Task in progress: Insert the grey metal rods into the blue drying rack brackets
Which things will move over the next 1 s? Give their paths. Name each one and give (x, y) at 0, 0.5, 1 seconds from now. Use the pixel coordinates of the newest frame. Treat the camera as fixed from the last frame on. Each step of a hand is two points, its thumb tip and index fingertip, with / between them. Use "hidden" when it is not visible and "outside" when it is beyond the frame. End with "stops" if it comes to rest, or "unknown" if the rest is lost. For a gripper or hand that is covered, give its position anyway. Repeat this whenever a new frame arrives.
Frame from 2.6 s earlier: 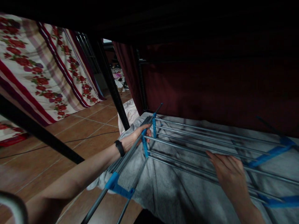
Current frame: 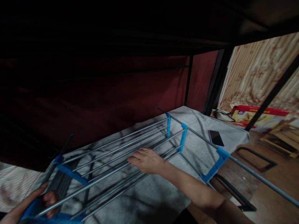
grey metal drying rack with blue brackets: (133, 159) (133, 165) (130, 166)
right hand: (130, 167)/(129, 162) (136, 164)/(131, 162) (135, 165)/(130, 162)

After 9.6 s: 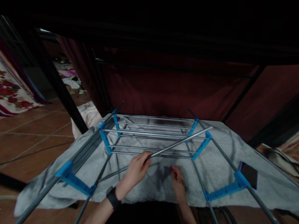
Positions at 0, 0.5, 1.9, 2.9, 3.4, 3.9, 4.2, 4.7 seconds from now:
grey metal rod: (152, 156) (154, 170) (169, 149) (156, 166) (155, 166) (155, 167) (152, 168) (148, 169)
left hand: (151, 160)/(153, 156) (152, 172)/(152, 171) (146, 156)/(151, 148) (151, 168)/(159, 161) (147, 168)/(151, 167) (146, 169)/(150, 167) (146, 170)/(149, 168) (143, 169)/(146, 168)
right hand: (173, 172)/(171, 169) (177, 174)/(175, 169) (166, 149)/(163, 147) (159, 168)/(154, 166) (175, 175)/(174, 169) (183, 181)/(183, 178) (185, 175)/(185, 172) (187, 172)/(188, 171)

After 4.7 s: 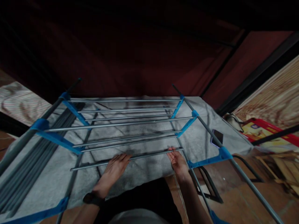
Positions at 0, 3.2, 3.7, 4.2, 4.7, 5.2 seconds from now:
grey metal rod: (133, 158) (144, 160) stops
left hand: (128, 160)/(131, 158) (116, 168)/(121, 163) (101, 170)/(108, 162) (105, 170)/(110, 164) (107, 169)/(113, 163) (120, 168)/(122, 164)
right hand: (173, 151)/(174, 149) (177, 152)/(176, 152) (179, 149)/(179, 148) unknown

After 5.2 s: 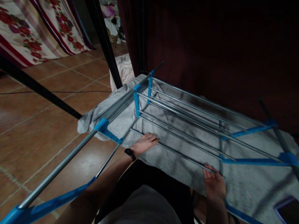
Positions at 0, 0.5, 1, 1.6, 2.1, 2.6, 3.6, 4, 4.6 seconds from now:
grey metal rod: (175, 151) (175, 151) (166, 146) (166, 148) (162, 148) (162, 149) (165, 149) (170, 153) (174, 154)
left hand: (156, 144)/(158, 143) (155, 143)/(157, 142) (148, 135)/(149, 133) (157, 146)/(159, 144) (159, 149)/(162, 146) (163, 151)/(167, 149) (160, 150)/(169, 149) (161, 152)/(168, 150) (153, 144)/(155, 140)
right hand: (215, 171)/(214, 170) (215, 171)/(213, 170) (217, 170)/(216, 170) (196, 162)/(196, 161) (190, 160)/(188, 158) (185, 159)/(183, 156) (184, 160)/(179, 159) (179, 162)/(176, 157) (181, 162)/(179, 156)

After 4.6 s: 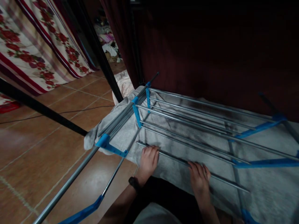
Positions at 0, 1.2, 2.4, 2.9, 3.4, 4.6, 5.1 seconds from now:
grey metal drying rack with blue brackets: (185, 129) (185, 129) (186, 127) (185, 125) (186, 121) stops
grey metal rod: (183, 162) (183, 161) (181, 156) stops
left hand: (158, 154)/(159, 149) (156, 154)/(159, 147) (142, 127)/(136, 122) (140, 119)/(141, 120) (142, 116)/(142, 115) (143, 120)/(139, 116) (160, 152)/(166, 151)
right hand: (190, 171)/(187, 164) (192, 169)/(187, 163) (234, 162)/(235, 163) (235, 157)/(235, 161) (235, 154)/(234, 156) (234, 160)/(243, 157) (201, 168)/(199, 162)

